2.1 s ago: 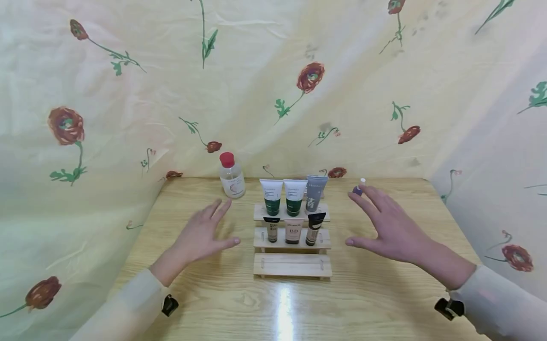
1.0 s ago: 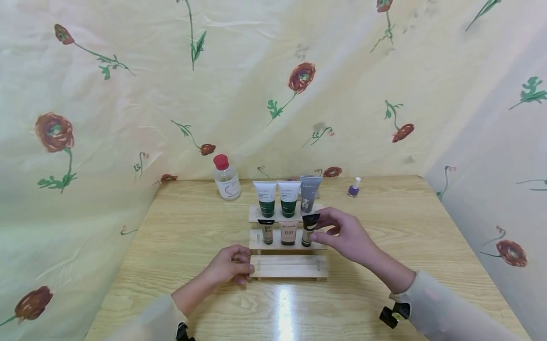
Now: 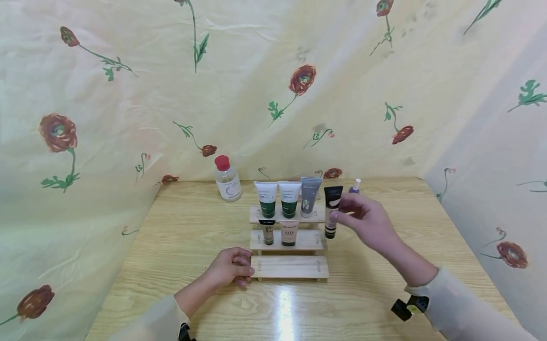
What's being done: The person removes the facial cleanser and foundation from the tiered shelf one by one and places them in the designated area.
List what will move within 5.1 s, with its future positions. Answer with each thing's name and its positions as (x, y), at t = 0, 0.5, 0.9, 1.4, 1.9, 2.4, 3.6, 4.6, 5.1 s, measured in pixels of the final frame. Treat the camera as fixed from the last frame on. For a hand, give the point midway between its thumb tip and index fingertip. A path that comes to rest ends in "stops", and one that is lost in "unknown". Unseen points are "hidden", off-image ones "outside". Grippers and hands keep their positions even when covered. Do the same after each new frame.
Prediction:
black and beige striped foundation tube: (332, 211) (348, 219) (346, 226) (343, 228) (345, 228) stops
pink BB cream tube with black cap: (289, 233) (289, 233) (289, 233) (289, 233) (289, 233) (289, 233) (289, 234) (318, 221) (358, 210)
right hand: (341, 210) (357, 212) (353, 218) (350, 219) (350, 218) (352, 212) (302, 234) (331, 218) (370, 204)

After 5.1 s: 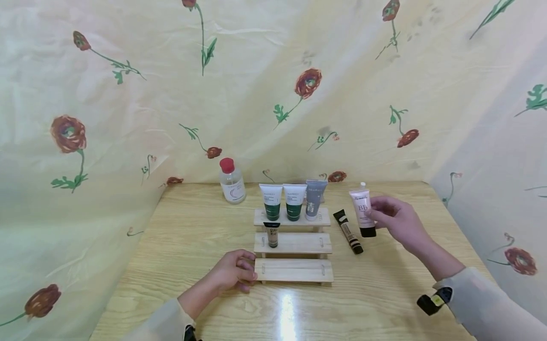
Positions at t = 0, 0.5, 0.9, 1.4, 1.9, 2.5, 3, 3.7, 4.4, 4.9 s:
pink BB cream tube with black cap: (363, 213) (368, 224) (369, 229) (370, 231) (373, 236) stops
small tan foundation tube with black ends: (272, 234) (272, 234) (272, 234) (272, 234) (272, 234) (272, 234) (272, 234) (272, 235) (275, 237) (315, 234)
right hand: (375, 207) (378, 217) (376, 222) (378, 224) (376, 214) (335, 223) (296, 234) (284, 234) (285, 235) (326, 230)

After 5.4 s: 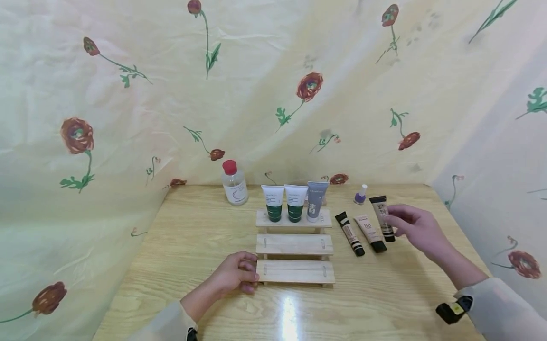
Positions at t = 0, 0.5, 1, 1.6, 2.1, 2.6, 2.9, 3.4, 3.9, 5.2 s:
small tan foundation tube with black ends: (383, 219) (395, 227) (389, 230) (390, 230) (385, 224) stops
gray facial cleanser tube: (315, 201) (315, 201) (315, 201) (315, 201) (315, 201) (315, 201) (315, 201) (316, 200) (317, 201) (363, 274)
right hand: (393, 213) (404, 222) (398, 226) (399, 226) (400, 216) (364, 205) (341, 206) (327, 205) (326, 204) (373, 273)

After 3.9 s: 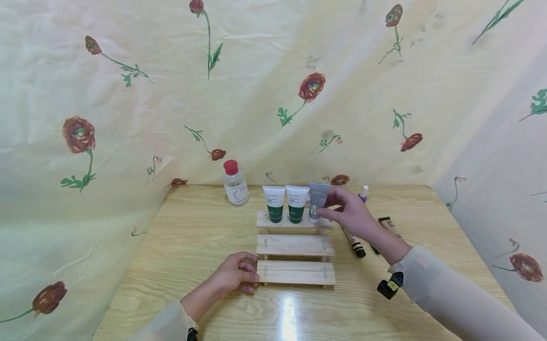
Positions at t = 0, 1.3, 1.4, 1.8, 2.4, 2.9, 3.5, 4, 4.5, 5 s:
gray facial cleanser tube: (318, 202) (365, 276) (364, 280) (364, 284) stops
right hand: (327, 205) (374, 274) (374, 277) (374, 281) (372, 283) (374, 265) (334, 210) (313, 205) stops

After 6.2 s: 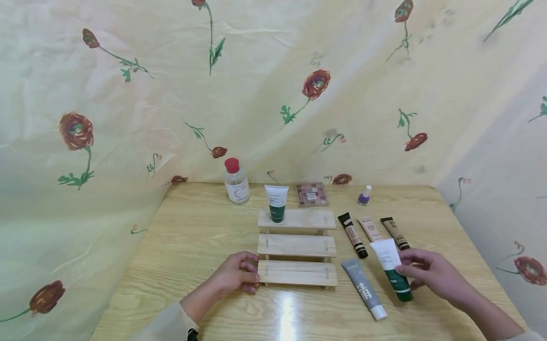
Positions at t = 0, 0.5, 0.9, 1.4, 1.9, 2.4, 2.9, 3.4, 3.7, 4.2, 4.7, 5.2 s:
white and green facial cleanser tube: (392, 270) (397, 294) (398, 296) (401, 299) (412, 328) stops
white and green facial cleanser tube: (277, 204) (277, 204) (277, 204) (277, 204) (277, 204) (277, 204) (277, 204) (276, 203) (276, 203) (278, 204) (300, 203) (363, 225)
right hand: (404, 264) (407, 286) (405, 285) (407, 285) (409, 271) (361, 229) (305, 206) (292, 204) (290, 203) (291, 203) (314, 201) (375, 221)

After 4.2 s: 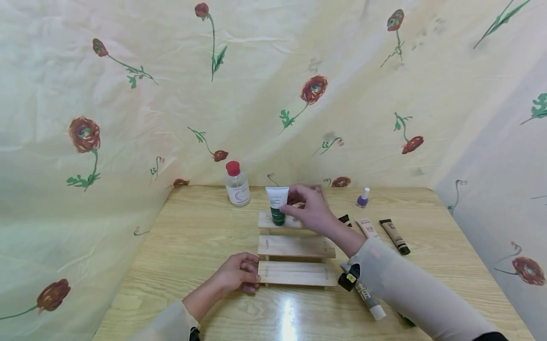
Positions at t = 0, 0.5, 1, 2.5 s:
white and green facial cleanser tube: (278, 206) (300, 204) (361, 225) (427, 291)
right hand: (290, 203) (313, 201) (372, 221) (437, 279)

